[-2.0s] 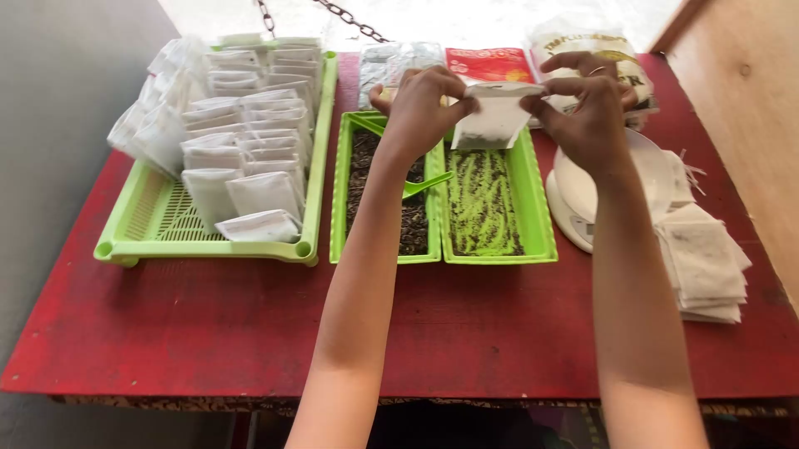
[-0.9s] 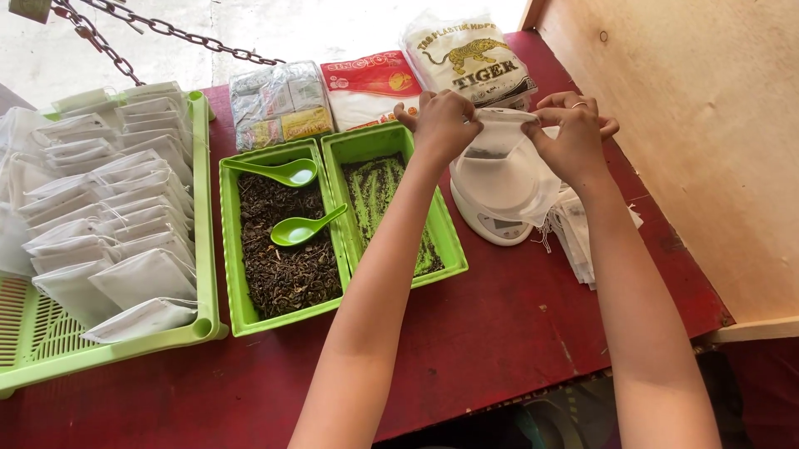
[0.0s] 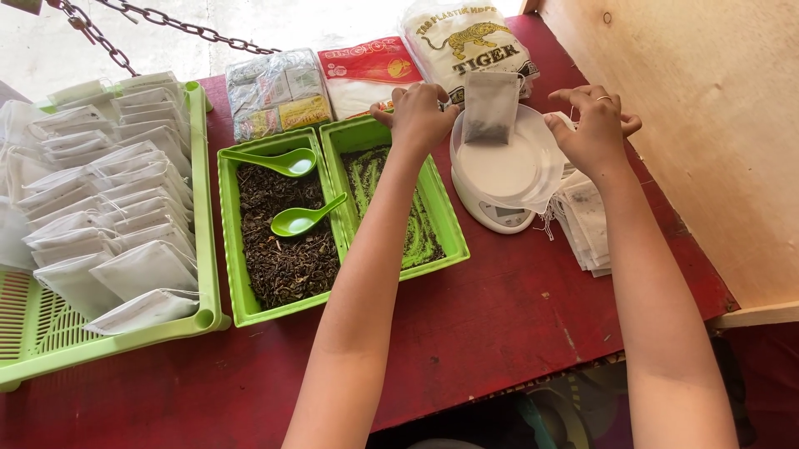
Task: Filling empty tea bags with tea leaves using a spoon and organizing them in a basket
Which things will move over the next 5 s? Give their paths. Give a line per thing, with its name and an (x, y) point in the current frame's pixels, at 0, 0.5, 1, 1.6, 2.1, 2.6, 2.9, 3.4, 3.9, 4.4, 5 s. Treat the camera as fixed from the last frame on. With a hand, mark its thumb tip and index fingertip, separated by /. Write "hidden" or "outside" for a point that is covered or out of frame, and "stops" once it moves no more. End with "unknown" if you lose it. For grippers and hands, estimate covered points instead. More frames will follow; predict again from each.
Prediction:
white filled tea bag: (489, 107) (490, 107) (504, 107) (405, 96) (106, 180) outside outside outside outside outside outside
left hand: (459, 106)/(448, 102) (478, 107)/(462, 101) (492, 111)/(479, 95) (383, 83)/(383, 80) (104, 153)/(95, 156) outside outside outside outside outside (370, 71)/(375, 73)
right hand: (548, 118)/(548, 102) (518, 110)/(520, 101) (521, 109)/(528, 104) (440, 82)/(444, 73) (159, 128)/(170, 122) outside outside (27, 199)/(16, 188) (37, 200)/(22, 191) (46, 197)/(37, 190) (433, 59)/(424, 49)

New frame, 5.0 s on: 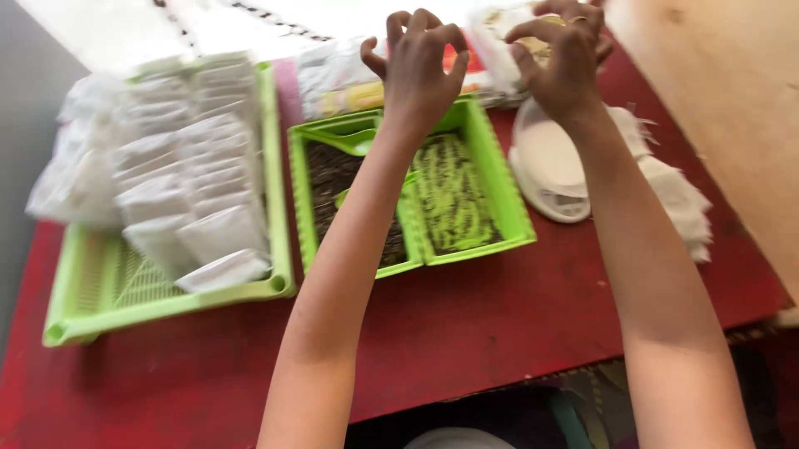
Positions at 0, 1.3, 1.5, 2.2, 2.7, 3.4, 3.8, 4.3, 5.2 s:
white drawstring tea bag: hidden (627, 133) (621, 133) (632, 86) (430, 66) (367, 102) (381, 122) (380, 137) (391, 155)
left hand: (457, 57)/(462, 59) (617, 128)/(609, 121) (619, 127)/(611, 119) (615, 91)/(592, 108) (416, 57)/(422, 63) (357, 120)/(348, 114) (361, 123)/(353, 118) (353, 124)/(342, 126) (363, 129)/(360, 128)
right hand: (516, 48)/(508, 39) (645, 132)/(641, 130) (633, 133)/(632, 130) (666, 69)/(663, 72) (464, 69)/(464, 64) (388, 95)/(388, 81) (404, 110)/(402, 101) (406, 123)/(408, 106) (398, 132)/(400, 128)

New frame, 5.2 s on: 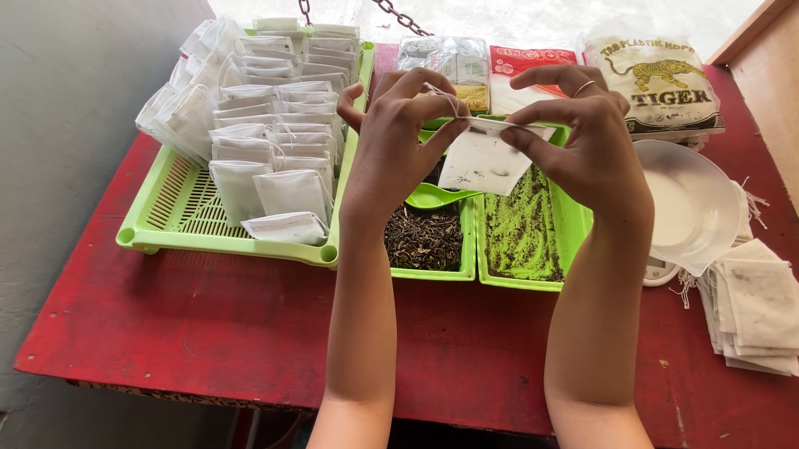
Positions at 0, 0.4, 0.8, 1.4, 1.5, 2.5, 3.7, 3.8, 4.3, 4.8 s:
white drawstring tea bag: (487, 157) (491, 158) (472, 155) (478, 145) (477, 142) (472, 156) (474, 162) (473, 153) (475, 141) (459, 150)
left hand: (467, 123)/(465, 121) (482, 140)/(462, 124) (461, 124)/(459, 122) (463, 134)/(455, 105) (478, 142)/(461, 106) (463, 120)/(460, 127) (479, 133)/(469, 138) (474, 129)/(469, 127) (476, 178)/(471, 153) (474, 186)/(465, 141)
right hand: (501, 136)/(504, 132) (487, 141)/(513, 139) (523, 98)/(493, 109) (497, 125)/(511, 117) (493, 126)/(507, 119) (500, 126)/(508, 118) (491, 138)/(494, 132) (490, 135)/(500, 131) (507, 132)/(513, 115) (491, 144)/(492, 129)

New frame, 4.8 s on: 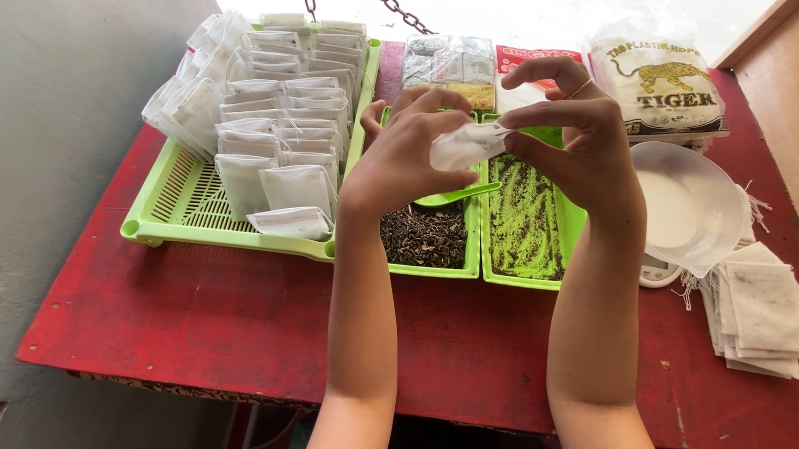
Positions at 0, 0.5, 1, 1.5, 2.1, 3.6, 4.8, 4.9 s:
white drawstring tea bag: (467, 146) (434, 139) (426, 124) (423, 121) (422, 124) (428, 160) (414, 125) (416, 122)
green plastic spoon: (449, 196) (449, 196) (436, 198) (432, 170) (434, 171) (482, 124) (450, 174) (452, 181)
left hand: (481, 183)/(472, 138) (417, 154)/(423, 151) (413, 151)/(415, 140) (414, 148)/(414, 133) (411, 149)/(413, 140) (415, 181)/(400, 187) (408, 144)/(410, 149) (410, 146)/(410, 132)
right hand: (500, 140)/(501, 125) (486, 173)/(519, 200) (464, 203)/(493, 211) (476, 156)/(485, 159) (459, 149)/(458, 145) (556, 80)/(556, 91) (475, 135)/(489, 131) (478, 145)/(482, 149)

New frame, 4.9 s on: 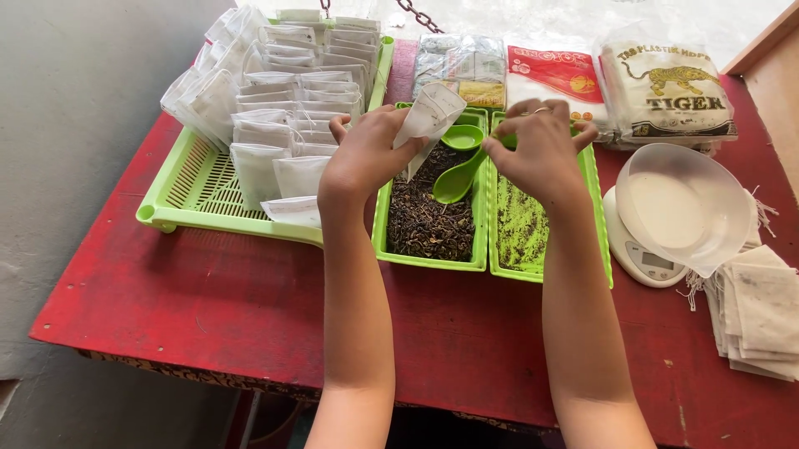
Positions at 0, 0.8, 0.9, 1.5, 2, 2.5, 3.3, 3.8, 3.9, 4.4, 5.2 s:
white drawstring tea bag: (428, 118) (471, 154) (473, 155) (492, 114) (487, 113) (483, 114) (499, 78) (507, 122) (505, 133) (494, 119) (495, 127)
green plastic spoon: (464, 173) (452, 190) stops
left hand: (422, 142)/(422, 128) (477, 166)/(469, 170) (476, 169)/(468, 174) (481, 129)/(464, 115) (456, 109)/(443, 113) (484, 159)/(474, 138) (480, 146)/(468, 139) (485, 159)/(465, 149) (487, 162)/(473, 142) (501, 157)/(487, 136) (495, 161)/(483, 159)
right hand: (488, 143)/(492, 147) (479, 148)/(478, 140) (481, 150)/(474, 124) (509, 105)/(515, 102) (532, 93)/(534, 95) (522, 99)/(526, 99) (485, 142)/(501, 137) (497, 142)/(495, 112) (497, 136)/(496, 118) (506, 119)/(509, 119) (513, 106)/(514, 89)

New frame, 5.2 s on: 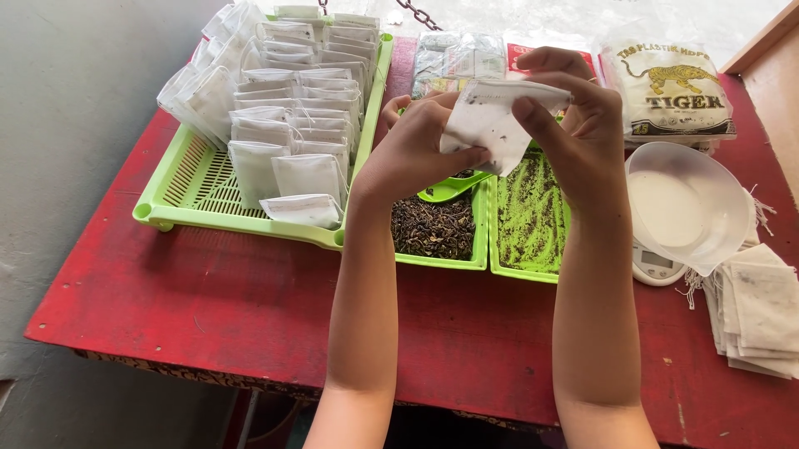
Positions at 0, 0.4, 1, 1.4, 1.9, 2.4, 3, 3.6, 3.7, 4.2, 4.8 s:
white drawstring tea bag: (497, 123) (500, 133) (505, 136) (477, 128) (482, 141) (479, 144) (467, 146) (457, 126) stops
green plastic spoon: (454, 186) (454, 186) (454, 186) (454, 186) (454, 186) (454, 186) (454, 186) (454, 186) (454, 186) (447, 173) (441, 175)
left hand: (496, 158)/(484, 155) (494, 114)/(487, 109) (492, 114)/(478, 110) (466, 101)/(455, 102) (478, 114)/(465, 116) (490, 130)/(476, 114) (502, 156)/(475, 86) (434, 159)/(437, 140) (424, 158)/(429, 139) (425, 157)/(427, 131) (430, 158)/(430, 133)
right hand: (516, 101)/(516, 85) (497, 115)/(504, 105) (493, 111)/(512, 105) (512, 108)/(495, 87) (497, 117)/(513, 113) (492, 122)/(503, 119) (491, 121)/(496, 114) (505, 109)/(502, 88) (499, 124)/(502, 110) (477, 157)/(490, 153) (464, 157)/(482, 146)

